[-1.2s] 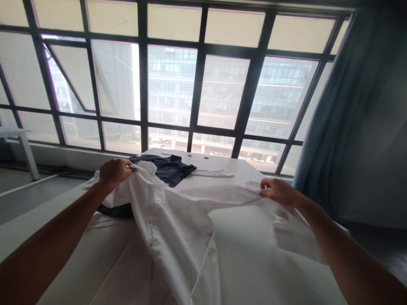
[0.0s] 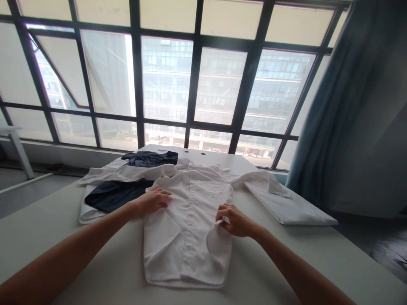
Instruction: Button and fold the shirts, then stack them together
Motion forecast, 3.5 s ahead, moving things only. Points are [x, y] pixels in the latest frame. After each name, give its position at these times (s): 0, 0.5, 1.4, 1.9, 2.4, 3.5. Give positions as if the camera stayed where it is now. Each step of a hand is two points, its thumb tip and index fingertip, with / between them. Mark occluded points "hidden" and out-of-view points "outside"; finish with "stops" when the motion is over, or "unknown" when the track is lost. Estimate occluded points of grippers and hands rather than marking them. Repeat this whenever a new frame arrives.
white long-sleeved shirt: [191, 213] [200, 220] [197, 226] [196, 226] [198, 226] [197, 234]
left hand: [168, 205]/[172, 202] [131, 227]/[140, 228] unknown
right hand: [222, 223]/[216, 223] [265, 231]/[255, 230] [249, 264]/[259, 253] [191, 208]/[200, 211] [195, 203]/[197, 206] [196, 203]/[195, 204]

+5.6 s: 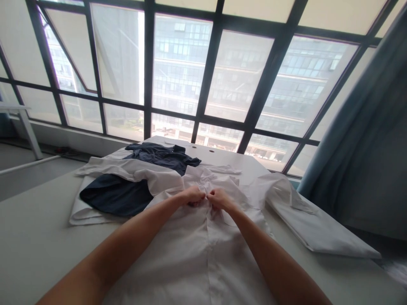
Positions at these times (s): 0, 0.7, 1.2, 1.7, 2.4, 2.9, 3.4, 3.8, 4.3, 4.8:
white long-sleeved shirt: [207, 233] [208, 236] [208, 237] [208, 236] [206, 238] [196, 231] [195, 233] [194, 225] [194, 218] [194, 224]
right hand: [207, 198]/[209, 201] [207, 196]/[205, 200] [202, 198]/[204, 199] [207, 194]/[208, 199] [215, 197]/[221, 189] [219, 200]/[225, 200] [212, 189]/[216, 192] [206, 186]/[202, 174] [213, 174]/[212, 174] [212, 182]/[214, 187]

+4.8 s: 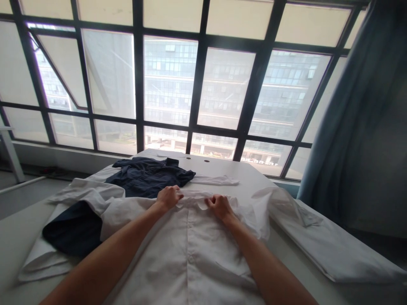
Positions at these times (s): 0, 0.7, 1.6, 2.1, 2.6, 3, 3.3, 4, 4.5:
left hand: [181, 195]/[179, 190] [184, 181]/[182, 181] [180, 191]/[179, 183] unknown
right hand: [207, 199]/[211, 204] [212, 192]/[212, 191] [219, 194]/[219, 185] [222, 197]/[218, 187] [215, 201]/[214, 193] [215, 193]/[215, 185] [216, 189]/[217, 179] [209, 191]/[210, 186] [212, 188]/[208, 187]

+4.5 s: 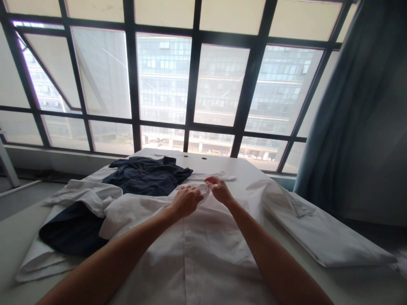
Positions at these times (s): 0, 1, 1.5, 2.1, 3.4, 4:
white long-sleeved shirt: [187, 252] [186, 251] [187, 252] [187, 252] [188, 245] [189, 232]
left hand: [202, 198]/[199, 198] [184, 194]/[186, 195] [189, 187]/[187, 188] [186, 190]/[186, 188] [165, 202]/[163, 200] [159, 150]/[161, 152]
right hand: [208, 184]/[204, 183] [211, 192]/[204, 189] [190, 194]/[198, 200] [191, 195]/[198, 201] [226, 191]/[225, 189] [231, 163]/[233, 164]

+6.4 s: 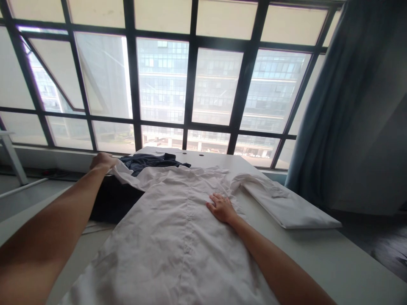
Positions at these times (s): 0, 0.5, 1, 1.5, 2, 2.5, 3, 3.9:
white long-sleeved shirt: [186, 227] [187, 227] [187, 228] [187, 231] [187, 231] [188, 227] [192, 220] [184, 228]
right hand: [207, 203]/[209, 196] [212, 193]/[210, 193] [206, 210]/[210, 212] [229, 256]/[224, 238] [244, 276]/[234, 249] [193, 271]/[185, 237] [197, 267]/[181, 246] [203, 220]/[202, 218]

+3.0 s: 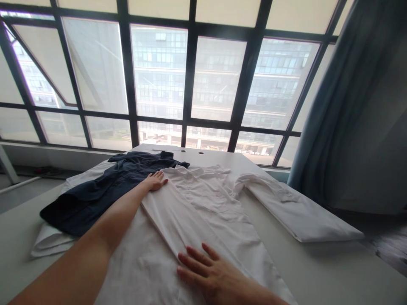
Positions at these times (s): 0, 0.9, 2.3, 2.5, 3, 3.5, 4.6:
white long-sleeved shirt: [189, 230] [181, 238] [186, 230] [188, 231] [186, 241] [187, 240] [184, 237]
left hand: [168, 180]/[165, 175] [161, 190]/[161, 186] [172, 193]/[172, 192] [174, 220]/[175, 203] [144, 204]/[158, 203] [158, 274]/[159, 277] [177, 245]/[181, 230]
right hand: outside/[174, 273] [202, 238]/[201, 232] [215, 209]/[214, 198] [219, 205]/[217, 198] [227, 203]/[224, 200] [238, 202]/[232, 202] [223, 197]/[219, 193]

